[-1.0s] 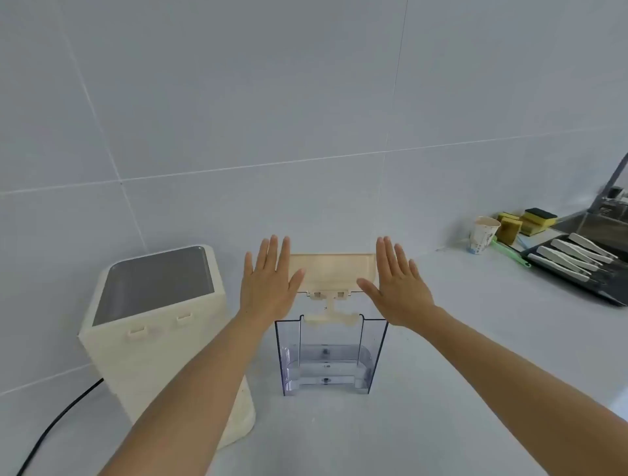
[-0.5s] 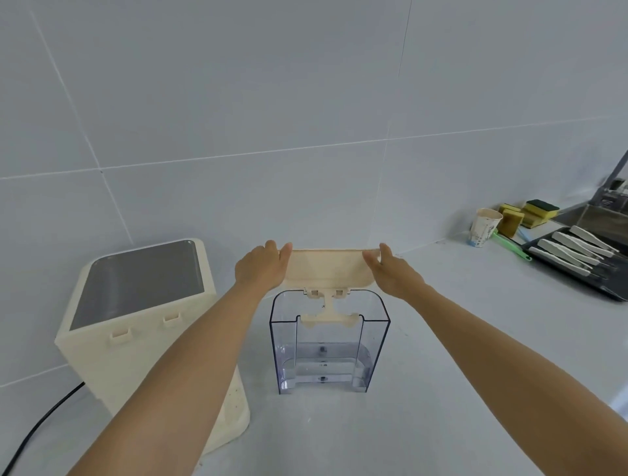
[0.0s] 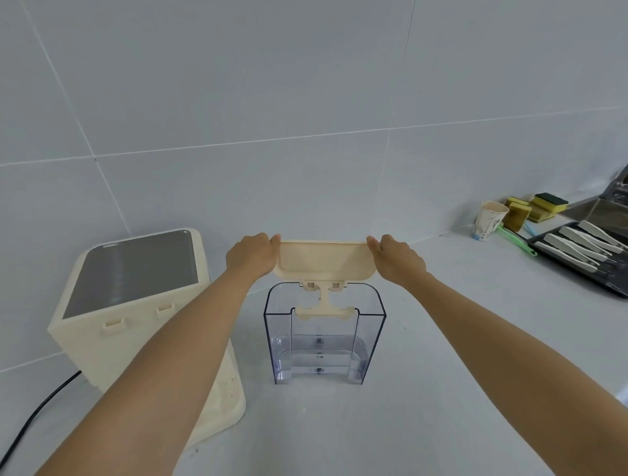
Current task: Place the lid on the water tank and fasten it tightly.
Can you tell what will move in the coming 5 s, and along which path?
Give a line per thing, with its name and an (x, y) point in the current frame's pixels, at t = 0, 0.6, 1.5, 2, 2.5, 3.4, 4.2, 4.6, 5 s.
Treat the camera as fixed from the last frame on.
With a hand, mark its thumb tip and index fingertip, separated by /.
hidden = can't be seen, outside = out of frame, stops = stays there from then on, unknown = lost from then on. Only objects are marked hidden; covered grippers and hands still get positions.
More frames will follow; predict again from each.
clear plastic water tank: (323, 337) (323, 337) (323, 337) (328, 346) (334, 372) (329, 381) (338, 365) (342, 368) (343, 369)
cream tank lid: (325, 261) (323, 288) (322, 297) (323, 299) (333, 319) (332, 315) (333, 315) (338, 314) (344, 314)
left hand: (273, 231)/(262, 251) (269, 278)/(256, 301) (292, 313)/(270, 284) (311, 297)/(260, 287) (341, 297)/(290, 264) (369, 347)/(335, 298) (325, 347)/(303, 295) (312, 339)/(298, 301) (316, 356)/(279, 289)
right hand: (375, 239)/(382, 259) (378, 284)/(397, 302) (351, 278)/(363, 267) (343, 297)/(370, 301) (336, 336)/(368, 348) (305, 282)/(304, 276) (350, 286)/(349, 289) (375, 298)/(367, 296) (374, 310)/(402, 275)

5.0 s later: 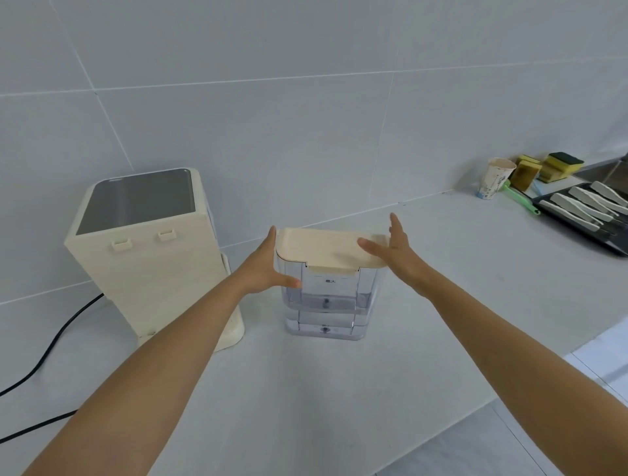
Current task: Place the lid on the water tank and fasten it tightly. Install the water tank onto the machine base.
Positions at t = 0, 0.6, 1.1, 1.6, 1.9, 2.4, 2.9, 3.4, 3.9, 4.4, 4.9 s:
clear plastic water tank: (329, 296) (328, 293) (319, 296) (251, 266) (180, 255) (134, 252) (143, 267) (152, 282) (156, 293) (159, 295) (161, 295)
cream tank lid: (332, 248) (334, 247) (323, 247) (246, 201) (164, 180) (115, 180) (130, 200) (143, 220) (153, 233) stops
left hand: (304, 283)/(273, 225) (306, 293)/(288, 251) (298, 294)/(278, 255) (218, 273)/(202, 237) (149, 268)/(127, 238) (89, 268)/(69, 226) (103, 283)/(92, 240) (117, 299)/(99, 260) (124, 304)/(105, 260) (127, 305)/(106, 261) (129, 308)/(111, 268)
right hand: (357, 240)/(389, 213) (350, 304)/(371, 259) (342, 304)/(359, 266) (280, 272)/(297, 228) (212, 253)/(237, 203) (170, 253)/(184, 215) (181, 269)/(194, 233) (185, 284)/(199, 240) (189, 293)/(202, 245) (192, 294)/(206, 247) (194, 296)/(209, 250)

